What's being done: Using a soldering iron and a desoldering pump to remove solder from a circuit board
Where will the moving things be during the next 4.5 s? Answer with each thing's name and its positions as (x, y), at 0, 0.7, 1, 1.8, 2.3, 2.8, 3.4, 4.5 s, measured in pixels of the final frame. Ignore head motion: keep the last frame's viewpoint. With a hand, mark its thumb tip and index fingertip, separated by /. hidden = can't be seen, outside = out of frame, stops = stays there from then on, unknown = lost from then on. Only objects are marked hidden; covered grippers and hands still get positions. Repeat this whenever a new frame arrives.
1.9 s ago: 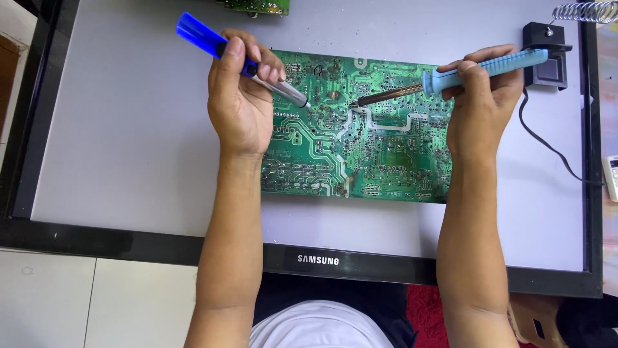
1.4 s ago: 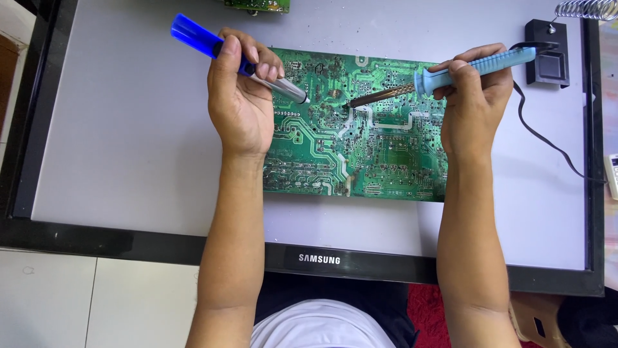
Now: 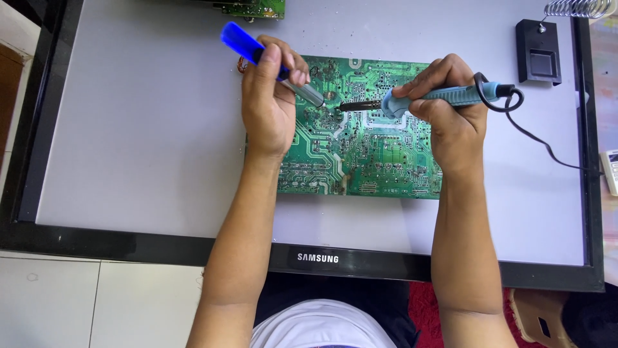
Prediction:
blue and silver desoldering pump: (278, 70) (303, 73) (307, 73) (304, 69) (247, 79) (257, 70) (266, 69) (284, 70)
light blue soldering iron: (417, 99) (423, 99) (428, 93) (445, 85) (434, 86) (431, 85) (420, 91) (425, 86)
left hand: (276, 52)/(283, 66) (304, 56)/(311, 70) (309, 57)/(315, 70) (326, 57)/(325, 45) (178, 55)/(257, 91) (243, 47)/(272, 60) (258, 49)/(277, 52) (279, 50)/(299, 55)
right hand: (417, 107)/(415, 96) (424, 103)/(422, 93) (430, 96)/(432, 88) (458, 80)/(460, 74) (448, 76)/(449, 75) (438, 71)/(447, 73) (413, 78)/(426, 80) (420, 72)/(429, 76)

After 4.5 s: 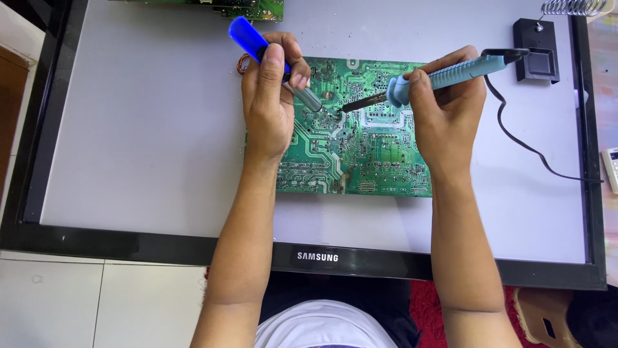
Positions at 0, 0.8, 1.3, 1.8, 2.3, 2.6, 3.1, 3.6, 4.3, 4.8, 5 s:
blue and silver desoldering pump: (281, 70) (301, 67) (309, 67) (312, 67) (327, 65) (307, 71) (257, 82) (272, 73) (280, 73) stops
light blue soldering iron: (420, 84) (422, 85) (423, 85) (425, 86) (456, 80) (457, 78) (429, 81) (424, 91) (422, 87) (420, 81) (419, 81)
left hand: (275, 51)/(295, 55) (299, 47)/(320, 53) (309, 49)/(327, 51) (312, 49)/(332, 53) (347, 68)/(353, 57) (335, 76)/(330, 58) (206, 57)/(270, 100) (265, 52)/(287, 67) (274, 53)/(294, 65) stops
right hand: (415, 70)/(424, 74) (419, 70)/(428, 76) (421, 71)/(428, 76) (422, 69)/(429, 75) (463, 60)/(473, 68) (469, 59)/(477, 65) (438, 64)/(441, 73) (417, 83)/(429, 81) (413, 78)/(422, 77) (415, 63)/(429, 71) (411, 66)/(424, 71)

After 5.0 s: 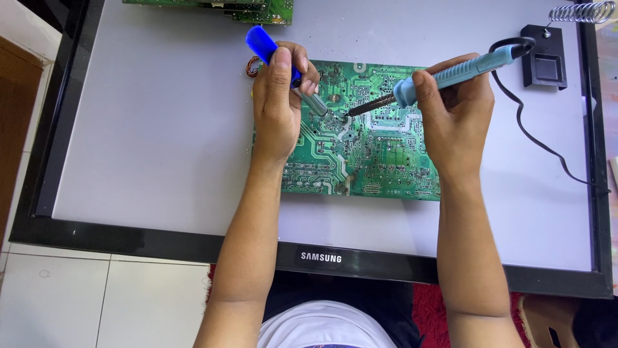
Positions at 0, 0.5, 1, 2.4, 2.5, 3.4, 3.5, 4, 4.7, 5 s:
blue and silver desoldering pump: (291, 75) (309, 76) (319, 77) (257, 79) (261, 75) (256, 79) (255, 80) (280, 83) (281, 89) (282, 88)
light blue soldering iron: (425, 85) (429, 87) (438, 88) (435, 87) (435, 87) (429, 87) (429, 87) (434, 88) (433, 89) (426, 91)
left hand: (284, 55)/(305, 69) (303, 57)/(324, 70) (315, 59)/(333, 71) (236, 58)/(276, 77) (254, 56)/(287, 59) (209, 48)/(269, 72) (214, 50)/(265, 78) (295, 70)/(306, 63) (273, 61)/(302, 88) (276, 61)/(300, 91)
right hand: (417, 70)/(430, 75) (420, 75)/(429, 76) (434, 72)/(439, 75) (441, 69)/(442, 76) (441, 69)/(443, 75) (433, 69)/(438, 75) (433, 69)/(441, 74) (439, 70)/(446, 75) (434, 73)/(439, 76) (417, 80)/(430, 77)

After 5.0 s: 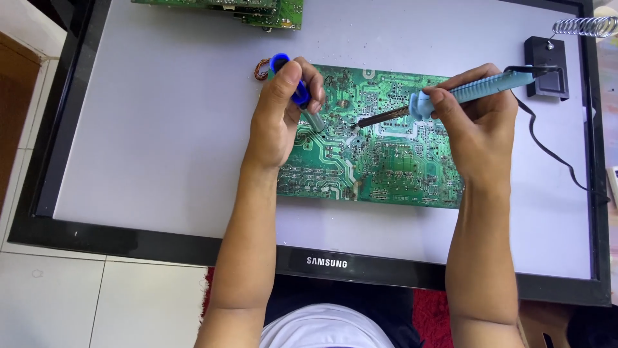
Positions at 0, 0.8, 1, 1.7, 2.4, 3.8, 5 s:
blue and silver desoldering pump: (300, 95) (306, 88) (303, 87) (295, 83) (316, 87) (337, 88) (295, 93)
light blue soldering iron: (440, 101) (441, 99) (442, 94) (434, 99) (439, 98) (484, 94) (444, 96)
left hand: (297, 68)/(317, 98) (319, 75)/(330, 87) (317, 72)/(326, 90) (298, 66)/(310, 81) (318, 69)/(329, 83) (377, 96)/(360, 84) (277, 67)/(312, 108)
right hand: (431, 89)/(444, 88) (434, 88)/(443, 87) (443, 78)/(449, 83) (426, 86)/(436, 89) (433, 83)/(442, 88) (496, 67)/(500, 80) (453, 76)/(456, 82)

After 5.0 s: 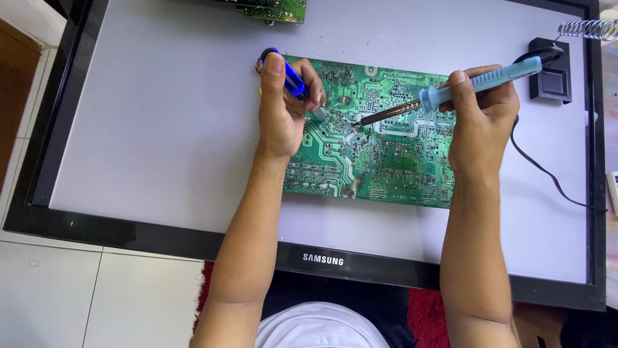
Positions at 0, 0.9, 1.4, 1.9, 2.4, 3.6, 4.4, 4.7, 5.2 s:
blue and silver desoldering pump: (296, 87) (300, 77) (303, 78) (302, 78) (308, 78) (311, 79) (301, 77) stops
light blue soldering iron: (447, 95) (445, 96) (447, 94) (442, 98) (438, 99) (436, 80) (445, 109) (444, 112) (444, 118)
left hand: (278, 60)/(313, 103) (306, 61)/(319, 67) (310, 62)/(323, 73) (309, 62)/(324, 74) (319, 65)/(334, 79) (322, 65)/(335, 82) (311, 63)/(326, 78) stops
right hand: (457, 74)/(460, 81) (455, 72)/(464, 80) (458, 70)/(466, 80) (437, 78)/(451, 87) (435, 77)/(446, 87) (439, 54)/(445, 65) (469, 95)/(466, 102) (464, 98)/(464, 105) (460, 107)/(466, 108)

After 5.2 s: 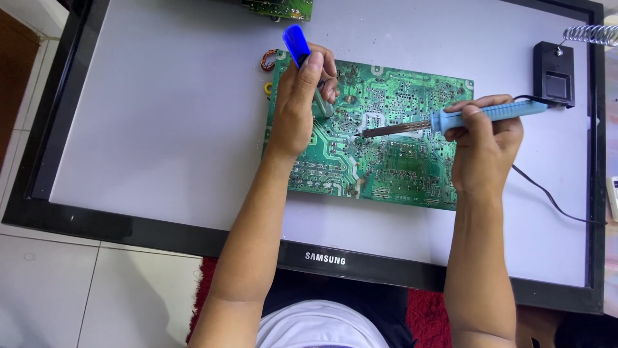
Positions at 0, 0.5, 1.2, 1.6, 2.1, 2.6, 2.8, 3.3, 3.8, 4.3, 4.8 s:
light blue soldering iron: (451, 120) (439, 113) (445, 116) (441, 115) (440, 122) (438, 121) (438, 119) (436, 114) (441, 112) stops
left hand: (319, 60)/(335, 74) (314, 58)/(329, 73) (309, 55)/(331, 72) (307, 55)/(330, 72) (308, 57)/(329, 72) (310, 55)/(331, 71) (302, 52)/(327, 65) (300, 53)/(322, 67) (305, 56)/(329, 68) (310, 56)/(328, 72) (322, 60)/(339, 75)
right hand: (467, 109)/(474, 110) (457, 103)/(457, 107) (461, 103)/(465, 104) (457, 104)/(463, 105) (437, 111)/(450, 113) (433, 106)/(446, 113) (438, 103)/(452, 110) (435, 101)/(450, 102) (448, 100)/(460, 103) (441, 98)/(453, 101) (446, 102)/(456, 103)

